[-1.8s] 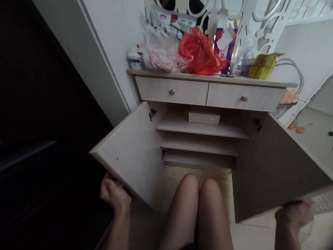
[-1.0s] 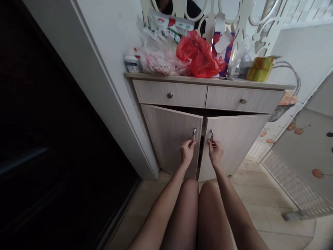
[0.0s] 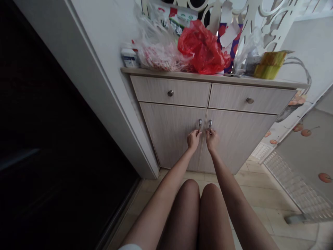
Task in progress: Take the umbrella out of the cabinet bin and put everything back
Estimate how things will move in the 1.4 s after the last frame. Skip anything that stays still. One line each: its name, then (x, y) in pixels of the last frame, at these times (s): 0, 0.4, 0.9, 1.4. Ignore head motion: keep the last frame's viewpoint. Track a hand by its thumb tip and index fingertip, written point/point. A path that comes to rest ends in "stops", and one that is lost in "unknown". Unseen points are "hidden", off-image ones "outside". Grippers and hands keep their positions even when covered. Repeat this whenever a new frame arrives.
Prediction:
left hand: (200, 133)/(200, 132) (200, 132)/(200, 132) (199, 134)/(195, 126) (190, 139)/(193, 131)
right hand: (209, 129)/(207, 130) (208, 129)/(207, 131) (209, 133)/(213, 127) (220, 144)/(219, 130)

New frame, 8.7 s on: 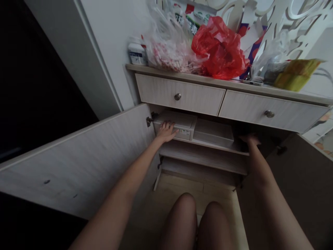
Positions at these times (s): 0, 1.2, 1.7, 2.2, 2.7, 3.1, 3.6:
light wood cabinet door: (99, 167) (99, 167) (99, 167) (127, 172) (174, 153) (178, 150) (178, 147)
light wood cabinet door: (297, 194) (297, 194) (297, 194) (282, 196) (245, 163) (240, 160) (241, 155)
white plastic drawer housing: (176, 126) (177, 134) stops
clear plastic bin: (213, 133) (214, 134) (218, 138) stops
right hand: (236, 135)/(252, 132) (227, 142)/(225, 136) unknown

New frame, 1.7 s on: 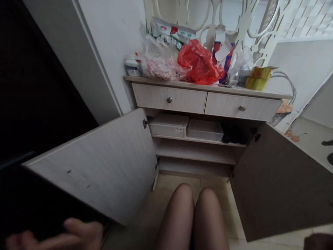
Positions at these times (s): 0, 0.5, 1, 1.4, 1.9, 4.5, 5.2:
light wood cabinet door: (107, 167) (129, 168) (169, 150) (174, 148) (174, 146) (172, 145) (163, 152)
light wood cabinet door: (278, 184) (262, 175) (232, 154) (229, 152) (230, 148) (229, 149) (239, 158)

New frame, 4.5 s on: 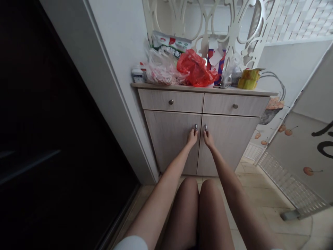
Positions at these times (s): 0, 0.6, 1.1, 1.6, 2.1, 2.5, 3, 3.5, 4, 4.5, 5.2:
light wood cabinet door: (174, 142) (167, 148) (139, 162) (125, 160) (122, 156) stops
light wood cabinet door: (226, 144) (235, 151) (261, 169) (265, 165) (270, 161) stops
clear plastic bin: (204, 129) (204, 129) (204, 129) (204, 129) (205, 128) (205, 130) (201, 166) (201, 172) stops
black patterned folding umbrella: hidden hidden hidden hidden hidden hidden (221, 130) (221, 130) (221, 129) (209, 142) (198, 165)
left hand: (198, 130)/(199, 133) (173, 155)/(174, 160) (119, 172)/(120, 173) (104, 180)/(93, 175) (195, 131)/(197, 130) (193, 134)/(194, 135) (182, 177)/(186, 178) (180, 176)/(178, 169) (181, 174)/(181, 170) stops
right hand: (204, 130)/(202, 134) (229, 160)/(227, 162) (283, 184)/(281, 183) unknown

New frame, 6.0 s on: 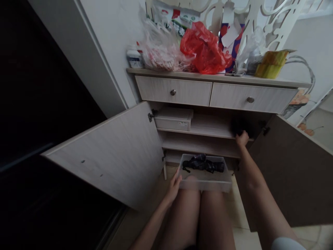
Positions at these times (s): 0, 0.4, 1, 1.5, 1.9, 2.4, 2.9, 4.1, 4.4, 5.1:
white plastic drawer housing: (174, 119) (174, 119) (174, 119) (174, 119) (174, 119) (174, 119) (174, 119) (174, 119) (173, 120) (190, 124)
navy folding umbrella: (238, 128) (225, 139) (204, 168) (204, 172) (204, 172) (204, 172) hidden (204, 170) stops
dark floral folding umbrella: (249, 129) (249, 129) (249, 129) (249, 129) (246, 127) (238, 131) (207, 176) (204, 181) stops
left hand: (182, 174)/(181, 167) (183, 174)/(182, 167) (182, 174)/(182, 166) (182, 175)/(183, 167) (182, 174)/(182, 167) (182, 175)/(183, 167) (183, 176)/(183, 167) (180, 130)/(178, 124) (183, 122)/(183, 119) (174, 120)/(176, 125)
right hand: (238, 135)/(240, 132) (236, 147)/(237, 145) (219, 170)/(218, 167) (222, 157)/(221, 155) (243, 135)/(248, 132) (245, 137)/(247, 136) (227, 174)/(225, 170) (225, 165)/(221, 161) stops

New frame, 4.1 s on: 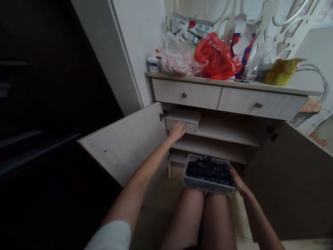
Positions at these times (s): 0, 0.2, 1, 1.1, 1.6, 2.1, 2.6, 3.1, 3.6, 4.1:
white plastic drawer housing: (183, 120) (182, 120) (198, 125) (197, 126) (178, 134) (184, 140) (194, 145) (209, 145) (214, 130) (213, 129)
clear plastic bin: (209, 174) (209, 174) (210, 174) (209, 173) (231, 168) (232, 153) (230, 156) hidden hidden hidden
black patterned folding umbrella: (207, 161) (207, 161) (208, 161) (208, 161) (231, 154) (233, 141) (231, 147) hidden hidden hidden
navy folding umbrella: (209, 171) (209, 171) (209, 171) (209, 170) (232, 163) (233, 150) (230, 155) hidden hidden hidden
dark floral folding umbrella: (209, 180) (209, 179) (210, 179) (210, 179) (230, 174) (231, 160) (231, 164) hidden hidden hidden
left hand: (188, 130)/(186, 125) (191, 123)/(191, 120) (183, 121)/(183, 126) (180, 122)/(181, 126) (156, 135)/(160, 134) (163, 140)/(165, 139) (171, 142)/(173, 142) (187, 144)/(188, 145) (195, 126)/(195, 129) (197, 132)/(190, 127)
right hand: (230, 168)/(225, 164) (230, 168)/(226, 164) (231, 168)/(228, 163) (230, 168)/(226, 163) (256, 172)/(253, 166) (256, 157)/(258, 152) (243, 152)/(241, 146) (239, 142)/(223, 142) (240, 121)/(226, 124) (236, 132)/(236, 130)

